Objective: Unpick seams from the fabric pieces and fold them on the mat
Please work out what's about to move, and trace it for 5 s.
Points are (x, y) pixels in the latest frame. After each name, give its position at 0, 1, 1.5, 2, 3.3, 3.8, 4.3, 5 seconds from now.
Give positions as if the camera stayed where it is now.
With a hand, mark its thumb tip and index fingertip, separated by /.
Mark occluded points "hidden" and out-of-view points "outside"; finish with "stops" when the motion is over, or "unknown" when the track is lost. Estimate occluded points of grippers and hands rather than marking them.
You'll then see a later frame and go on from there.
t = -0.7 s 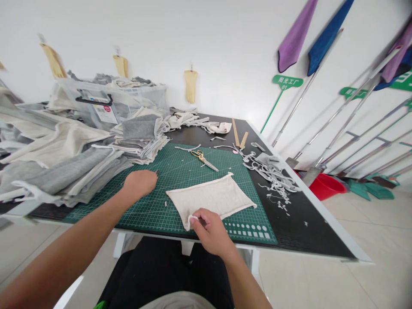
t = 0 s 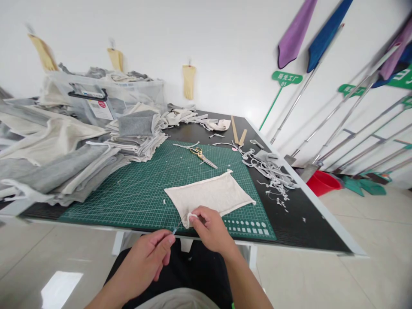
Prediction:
left hand: (175, 235)/(171, 253) (178, 231)/(174, 249) (175, 228)/(172, 246) (172, 235)/(174, 237) (177, 244)/(177, 250) (177, 244)/(177, 252) (177, 244)/(178, 250) (174, 241)/(176, 249)

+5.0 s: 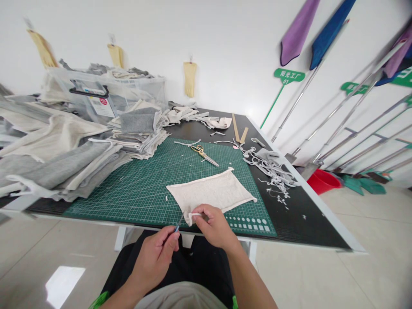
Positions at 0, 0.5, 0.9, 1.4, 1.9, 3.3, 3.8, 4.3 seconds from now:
cream fabric piece: (210, 193) (210, 192) (210, 193) (211, 194) (211, 193) (217, 187) (224, 185) (228, 186)
blue thread snips: (178, 227) (180, 229) (180, 229) (181, 230) (181, 230) (154, 191) (165, 193) (178, 203)
left hand: (177, 237)/(178, 243) (179, 240)/(182, 242) (179, 239)/(181, 246) (180, 238)/(180, 246) (180, 239)/(180, 248) (155, 195)/(150, 200) (165, 198)/(162, 202) (176, 210)/(179, 206)
right hand: (195, 216)/(192, 218) (196, 216)/(192, 218) (195, 216)/(192, 218) (195, 217)/(192, 218) (195, 217)/(192, 218) (228, 199)/(220, 198) (222, 211)/(211, 203) (192, 204)/(188, 202)

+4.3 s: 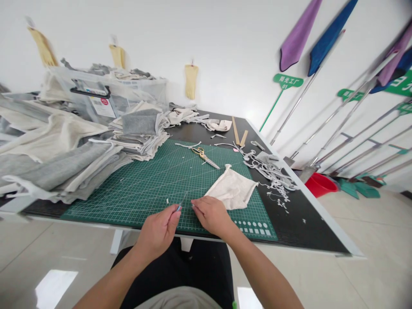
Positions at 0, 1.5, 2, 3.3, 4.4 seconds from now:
blue thread snips: (180, 207) (186, 208) (189, 210) (178, 200) (180, 207)
left hand: (177, 215)/(180, 209) (192, 211)/(190, 217) (192, 213)/(190, 219) (174, 205)/(180, 204) (181, 211)/(186, 206)
right hand: (194, 208)/(189, 205) (196, 217)/(198, 208) (198, 217)/(199, 209) (195, 213)/(196, 219) (194, 213)/(196, 219)

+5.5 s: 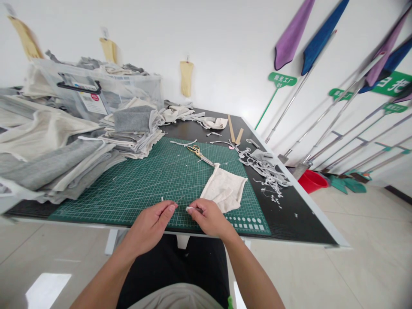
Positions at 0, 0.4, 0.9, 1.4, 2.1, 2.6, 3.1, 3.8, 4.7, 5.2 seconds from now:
blue thread snips: (173, 205) (173, 211) (174, 213) (175, 214) (175, 213) (176, 213) (176, 214) (175, 214) (177, 214) (172, 208)
left hand: (173, 209)/(177, 207) (176, 215)/(179, 211) (177, 216)/(179, 214) (177, 216)/(179, 215) (177, 215)/(178, 218) (177, 217)/(179, 216) (178, 216)/(178, 218) (177, 216)/(177, 215) (179, 216)/(179, 218) (174, 210)/(175, 210)

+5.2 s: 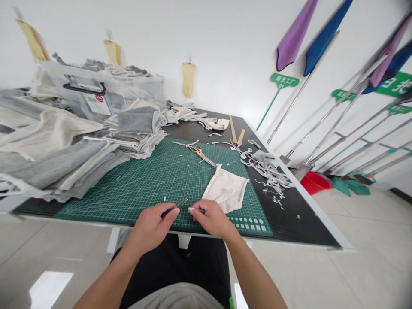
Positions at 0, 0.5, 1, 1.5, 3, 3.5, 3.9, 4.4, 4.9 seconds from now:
blue thread snips: (174, 208) (182, 206) (178, 205) (183, 208) (172, 198) (186, 205) stops
left hand: (177, 210)/(178, 210) (188, 210)/(184, 212) (185, 206)/(185, 210) (187, 208)/(185, 214) (179, 198)/(180, 191) (194, 207)/(195, 206) (192, 205)/(192, 206) (191, 205)/(189, 208) (191, 204)/(189, 208)

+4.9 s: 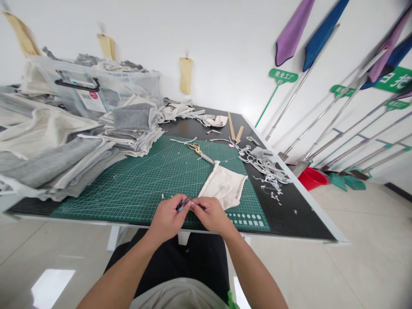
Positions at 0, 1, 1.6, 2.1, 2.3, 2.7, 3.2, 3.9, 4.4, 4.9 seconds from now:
blue thread snips: (183, 204) (173, 203) (183, 210) (186, 209) (183, 206) (168, 198) (172, 200) (181, 204) stops
left hand: (188, 201)/(186, 205) (182, 203)/(183, 206) (183, 209)/(184, 224) (185, 208)/(185, 223) (184, 207)/(182, 223) (168, 200)/(174, 211) (179, 198)/(173, 203) (187, 202)/(187, 204) (185, 203)/(181, 197) (183, 207)/(181, 203)

